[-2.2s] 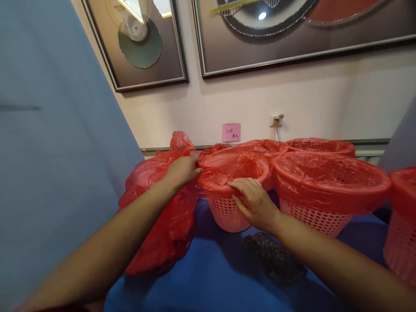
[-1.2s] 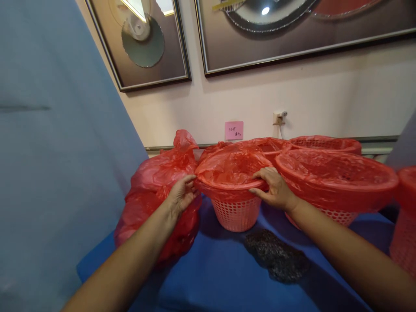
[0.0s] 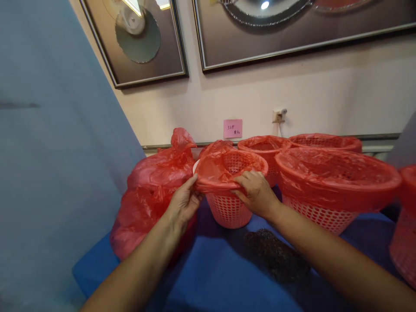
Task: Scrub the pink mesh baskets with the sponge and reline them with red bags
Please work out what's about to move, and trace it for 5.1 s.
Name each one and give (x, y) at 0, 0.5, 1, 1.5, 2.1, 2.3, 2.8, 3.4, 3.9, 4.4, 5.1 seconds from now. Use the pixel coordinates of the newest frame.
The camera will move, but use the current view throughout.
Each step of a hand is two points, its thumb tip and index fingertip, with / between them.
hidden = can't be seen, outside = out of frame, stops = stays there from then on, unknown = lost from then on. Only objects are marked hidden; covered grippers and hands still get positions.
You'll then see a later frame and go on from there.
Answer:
red plastic bag: (229, 169) (231, 171) (232, 171) (232, 172) (231, 175) (231, 175) (231, 176) (231, 176) (230, 176) (231, 176) (235, 175)
left hand: (197, 178)/(199, 176) (211, 192)/(208, 192) (199, 172)/(194, 174) (193, 175)/(192, 173) (195, 185)/(195, 184) (191, 190)/(194, 188) (203, 194)/(202, 191) (196, 192)/(196, 186) (205, 196)/(203, 195) (209, 200)/(204, 197) (202, 192)/(200, 191)
right hand: (235, 188)/(234, 185) (249, 185)/(236, 175) (236, 194)/(237, 191) (239, 194)/(242, 192) (240, 195)/(242, 191) (240, 196)/(240, 189) (242, 196)/(240, 190) (243, 197)/(242, 191) (242, 195)/(243, 185) (244, 194)/(231, 188) (227, 198)/(221, 186)

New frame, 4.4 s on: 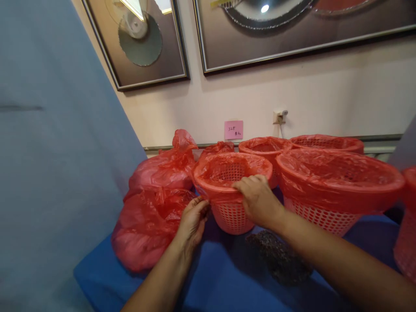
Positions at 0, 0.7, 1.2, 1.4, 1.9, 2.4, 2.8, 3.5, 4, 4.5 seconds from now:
pink mesh basket: (233, 194) (236, 194) (234, 193) (234, 194) (234, 192) (237, 191) (242, 187) stops
red plastic bag: (232, 177) (236, 176) (235, 176) (234, 177) (233, 179) (235, 176) (245, 171) stops
left hand: (210, 201)/(205, 198) (203, 192)/(201, 192) (202, 191)/(200, 183) (198, 195)/(199, 191) (206, 207)/(203, 198) (228, 197)/(226, 184) (239, 154)/(235, 148) (276, 161)/(264, 172) (269, 192)/(273, 172) (317, 180)/(319, 168)
right hand: (245, 195)/(232, 189) (228, 198)/(222, 187) (234, 199)/(226, 188) (237, 205)/(230, 190) (253, 211)/(249, 207) (272, 179)/(273, 167) (267, 191)/(278, 175) (265, 208)/(265, 186) (378, 264)/(364, 239) outside

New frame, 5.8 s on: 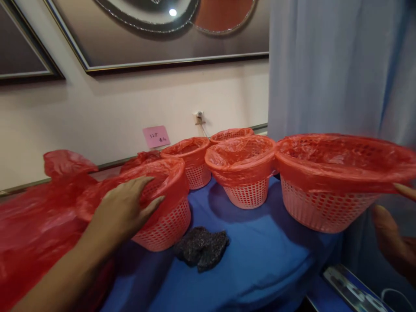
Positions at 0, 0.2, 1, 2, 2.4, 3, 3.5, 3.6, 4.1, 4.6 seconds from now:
pink mesh basket: (151, 208) (150, 207) (177, 197) (163, 210) stops
red plastic bag: (140, 189) (138, 189) (169, 182) (162, 194) stops
left hand: (161, 193)/(156, 181) (151, 200)/(145, 208) (172, 201)/(167, 210) (106, 253)/(8, 250) (107, 189)/(31, 166) (116, 197)/(66, 176) (117, 198)/(76, 178) (118, 198)/(79, 178) (135, 208)/(131, 191) (182, 221)/(172, 196)

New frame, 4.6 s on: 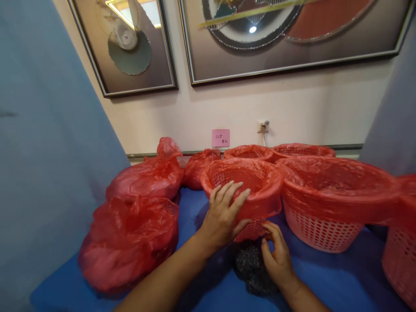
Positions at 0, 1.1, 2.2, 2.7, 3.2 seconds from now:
pink mesh basket: (244, 199) (227, 206) (230, 205) (227, 203) (226, 205)
red plastic bag: (243, 185) (223, 175) (213, 176) (181, 149) (231, 156)
red plastic bag: (335, 186) (335, 186) (335, 186) (335, 186) (316, 181)
left hand: (250, 219)/(250, 192) (236, 182)/(223, 193) (200, 171)/(195, 174) (160, 141)/(156, 141) (228, 157)/(228, 150)
right hand: (265, 239)/(261, 226) (248, 207)/(252, 189) (243, 207)/(240, 203) (239, 205)/(236, 198) (334, 189)/(336, 195)

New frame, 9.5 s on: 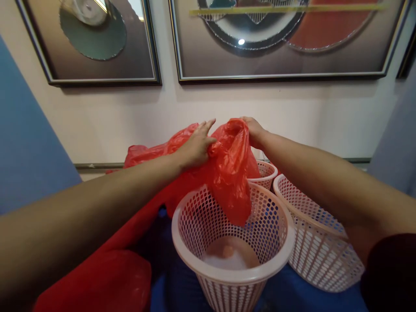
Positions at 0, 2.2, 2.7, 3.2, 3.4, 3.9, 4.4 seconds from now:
red plastic bag: (221, 169) hidden hidden (229, 180) (229, 179) (232, 166) (220, 145)
red plastic bag: hidden (304, 161) (300, 154) (300, 146) (293, 145) (279, 147) (290, 137)
right hand: (232, 125)/(232, 131) (311, 145)/(312, 142) (317, 127)/(315, 130) (310, 126)/(314, 121) (300, 120)/(303, 117) (251, 119)/(252, 117) (193, 69)/(191, 68)

